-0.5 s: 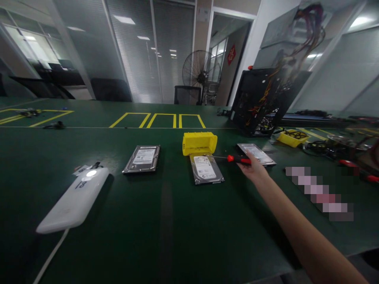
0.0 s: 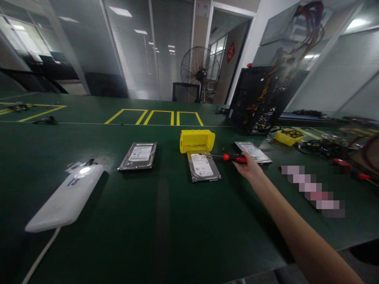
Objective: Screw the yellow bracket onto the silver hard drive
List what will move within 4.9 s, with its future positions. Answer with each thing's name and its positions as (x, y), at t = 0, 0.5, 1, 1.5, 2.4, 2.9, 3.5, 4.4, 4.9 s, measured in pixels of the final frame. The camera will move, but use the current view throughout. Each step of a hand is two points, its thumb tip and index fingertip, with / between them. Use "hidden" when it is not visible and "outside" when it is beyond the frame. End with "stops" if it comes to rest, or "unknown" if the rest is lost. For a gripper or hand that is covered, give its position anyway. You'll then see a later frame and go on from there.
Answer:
red and black screwdriver: (230, 158) (227, 159) (243, 169) (236, 174) (244, 186) stops
right hand: (242, 152)/(244, 154) (238, 153)/(240, 153) (238, 153)/(239, 154) (225, 160)/(228, 152) (205, 149)/(203, 148) (202, 145)/(200, 144) (201, 147)/(199, 147) (206, 148)/(204, 148) (216, 161)/(213, 161)

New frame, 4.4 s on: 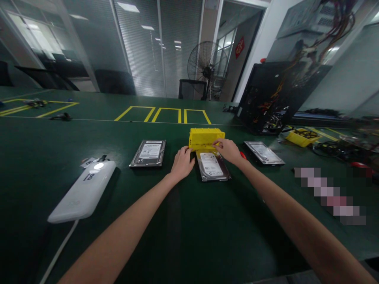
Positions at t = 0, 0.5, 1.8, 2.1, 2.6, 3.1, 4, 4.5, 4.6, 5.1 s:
red and black screwdriver: (243, 156) (243, 156) (243, 156) (243, 156) (243, 156) (243, 156) (240, 158) (253, 131) (251, 128) (241, 128)
left hand: (193, 159)/(193, 150) (193, 159)/(194, 150) (193, 159)/(194, 150) (193, 159)/(194, 150) (193, 159)/(193, 149) (192, 159)/(193, 149) (214, 158)/(214, 153) (230, 168)/(224, 157) stops
right hand: (216, 146)/(214, 146) (226, 160)/(223, 160) (228, 162)/(221, 159) (228, 162)/(221, 159) (228, 161)/(221, 159) (228, 161)/(221, 159) (234, 151)/(236, 146) (255, 127)/(262, 116) (251, 123)/(259, 112) (240, 124)/(248, 112)

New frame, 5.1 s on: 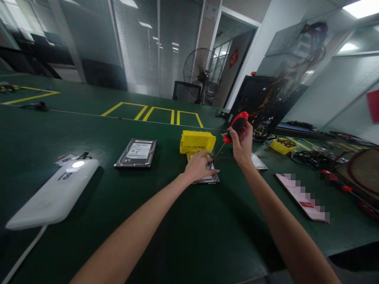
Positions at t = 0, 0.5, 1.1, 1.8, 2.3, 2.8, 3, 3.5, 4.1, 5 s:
right hand: (231, 130)/(239, 119) (228, 131)/(237, 119) (226, 132)/(236, 123) (217, 129)/(228, 119) (217, 128)/(228, 118) (217, 128)/(228, 118) (217, 129)/(228, 118) (217, 129)/(228, 118) (216, 129)/(227, 119) (216, 129)/(226, 121)

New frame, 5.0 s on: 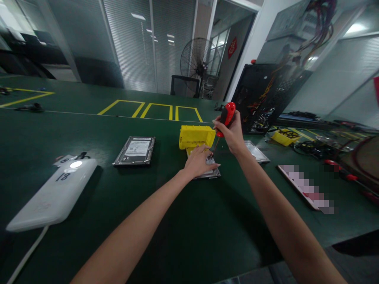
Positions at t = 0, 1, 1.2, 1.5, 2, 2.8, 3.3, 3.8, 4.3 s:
right hand: (214, 121)/(225, 113) (212, 120)/(222, 114) (219, 116)/(220, 113) (219, 116)/(226, 117) (221, 115)/(222, 113) (221, 113)/(224, 113) (230, 109)/(226, 113) (224, 110)/(226, 114) (229, 108)/(221, 111)

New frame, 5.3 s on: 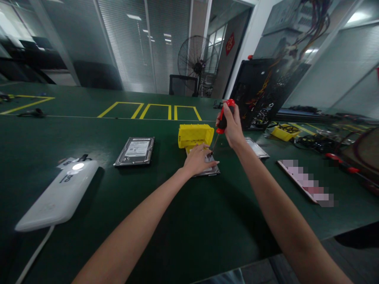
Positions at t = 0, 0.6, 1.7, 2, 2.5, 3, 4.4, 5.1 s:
right hand: (226, 105)/(223, 103) (226, 105)/(224, 109) (227, 105)/(228, 105) (218, 108)/(228, 106) (214, 108)/(225, 100) (229, 97)/(229, 105) (240, 90)/(222, 105) (230, 96)/(222, 107)

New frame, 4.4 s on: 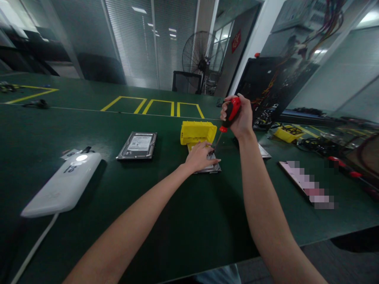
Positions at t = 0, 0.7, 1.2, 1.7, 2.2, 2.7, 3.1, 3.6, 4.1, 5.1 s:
right hand: (246, 88)/(227, 102) (236, 93)/(227, 104) (232, 96)/(230, 103) (240, 91)/(227, 101) (233, 97)/(231, 105) (233, 97)/(231, 103) (242, 92)/(229, 100) (251, 91)/(229, 103) (247, 91)/(224, 101) (241, 94)/(224, 101)

